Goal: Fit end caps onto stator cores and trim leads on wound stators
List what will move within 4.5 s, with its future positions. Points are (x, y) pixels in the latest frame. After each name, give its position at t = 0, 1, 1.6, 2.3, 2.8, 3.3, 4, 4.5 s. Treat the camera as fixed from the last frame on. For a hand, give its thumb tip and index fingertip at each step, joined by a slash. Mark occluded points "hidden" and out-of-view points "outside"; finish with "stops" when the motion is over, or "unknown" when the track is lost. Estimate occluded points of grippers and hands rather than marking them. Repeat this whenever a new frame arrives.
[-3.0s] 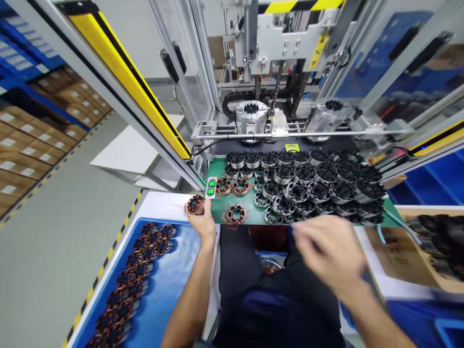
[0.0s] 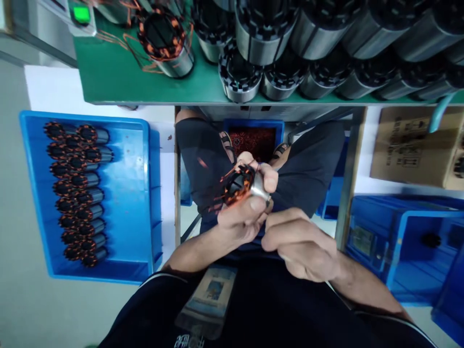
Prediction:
copper-wound stator: (245, 189) (245, 178) (255, 201) (256, 211) (252, 203) (256, 201) (271, 208) (272, 211)
left hand: (268, 189)/(252, 167) (261, 186)/(268, 168) (278, 226)/(270, 184) (288, 242)/(268, 206) (292, 230)/(268, 181) (288, 231)/(270, 186) (278, 205)/(280, 194) (294, 201)/(289, 216)

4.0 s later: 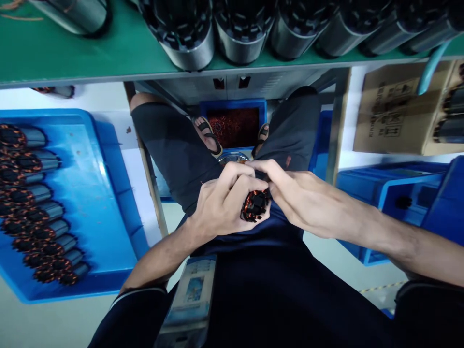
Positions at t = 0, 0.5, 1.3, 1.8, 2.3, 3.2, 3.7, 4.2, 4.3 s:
copper-wound stator: (254, 203) (251, 213) (263, 202) (266, 218) (172, 202) (76, 82) outside stops
copper-wound stator: (76, 14) (76, 14) (76, 14) (76, 14) (76, 14) (205, 210) (245, 190) (197, 198) (195, 194)
left hand: (264, 196)/(264, 186) (276, 197)/(275, 209) (288, 224)/(282, 191) (281, 223)/(274, 208) (185, 192)/(196, 187) (130, 97)/(63, 51) (158, 109)/outside (260, 246)/(224, 155) (258, 247)/(224, 158)
right hand: (270, 190)/(244, 170) (296, 201)/(306, 231) (345, 222)/(324, 190) (284, 227)/(315, 234) (287, 168)/(279, 173) (205, 230)/(215, 216) (238, 206)/(247, 200) unknown

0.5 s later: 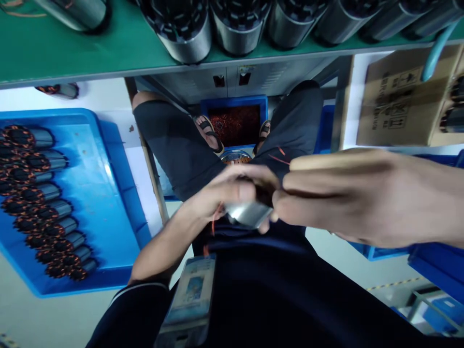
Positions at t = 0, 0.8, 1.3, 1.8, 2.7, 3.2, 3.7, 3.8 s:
copper-wound stator: (250, 203) (263, 194) (265, 209) (174, 197) (80, 81) outside stops
copper-wound stator: (76, 12) (76, 12) (76, 12) (76, 12) (206, 205) (245, 184) (195, 188) (193, 184)
left hand: (274, 187)/(275, 202) (288, 216)/(282, 184) (281, 215)/(273, 201) (187, 187)/(197, 184) (131, 94)/(68, 51) (158, 104)/outside (259, 235)/(221, 144) (257, 236)/(221, 146)
right hand: (294, 191)/(305, 221) (342, 208)/(323, 180) (283, 218)/(315, 226) (285, 159)/(277, 163) (207, 225)/(216, 211) (239, 200)/(247, 195) unknown

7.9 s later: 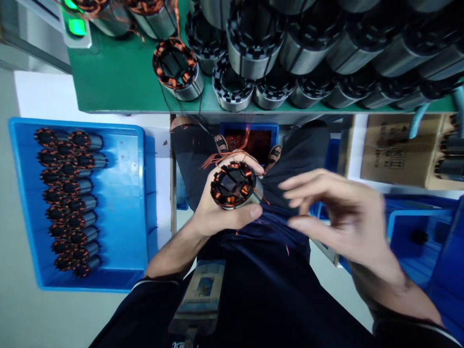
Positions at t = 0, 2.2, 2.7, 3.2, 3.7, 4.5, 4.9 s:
copper-wound stator: hidden (251, 207) (251, 199) (255, 217) (276, 197) (272, 224) (202, 204)
right hand: (289, 212)/(296, 205) (293, 230)/(283, 226) (295, 175)/(283, 165) (285, 210)/(292, 224) (292, 209)/(297, 220) (285, 238)/(301, 243) unknown

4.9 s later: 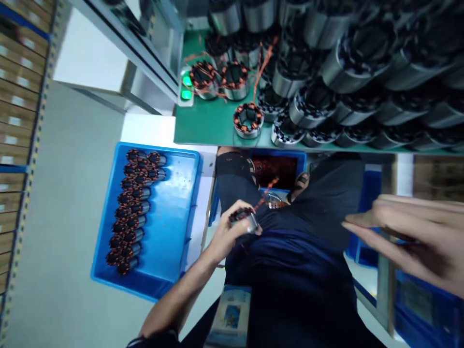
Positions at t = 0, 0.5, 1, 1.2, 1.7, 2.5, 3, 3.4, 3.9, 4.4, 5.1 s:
copper-wound stator: (245, 221) (203, 191) (225, 120) (224, 122) (218, 121) stops
copper-wound stator: (235, 80) (235, 84) (214, 4) outside (258, 197) (289, 221) (298, 232) (285, 227) (291, 212) (303, 217) (290, 205)
left hand: (255, 222)/(254, 215) (211, 196)/(203, 178) (238, 125)/(218, 107) (233, 128)/(216, 106) (225, 183)/(234, 148) (313, 274)/(306, 197) (333, 293)/(307, 207) (326, 264)/(287, 206) (296, 207)/(290, 194) (318, 265)/(302, 194) (300, 229)/(297, 194)

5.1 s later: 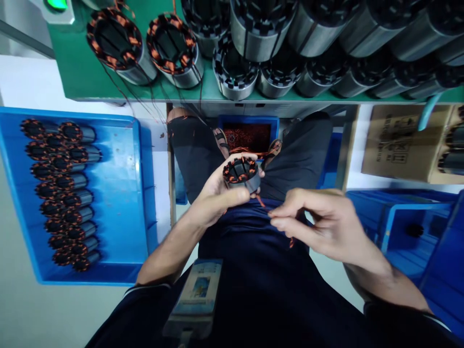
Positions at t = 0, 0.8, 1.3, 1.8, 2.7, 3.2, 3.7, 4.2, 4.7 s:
copper-wound stator: (241, 174) (257, 223) (252, 200) (236, 199) (262, 215) (267, 195) (271, 217) (283, 218) (188, 188)
left hand: (255, 199)/(256, 161) (284, 264)/(280, 206) (298, 232)/(270, 174) (283, 209)/(255, 179) (276, 213)/(276, 198) (244, 181)/(250, 227) (292, 229)/(284, 226) (280, 222)/(288, 240) (190, 184)/(206, 179)
right hand: (262, 231)/(270, 225) (297, 193)/(304, 190) (287, 214)/(273, 215) (316, 181)/(309, 166) (276, 200)/(253, 185) (287, 210)/(306, 223) (311, 207)/(316, 224) (289, 242)/(300, 251) (298, 182)/(278, 205)

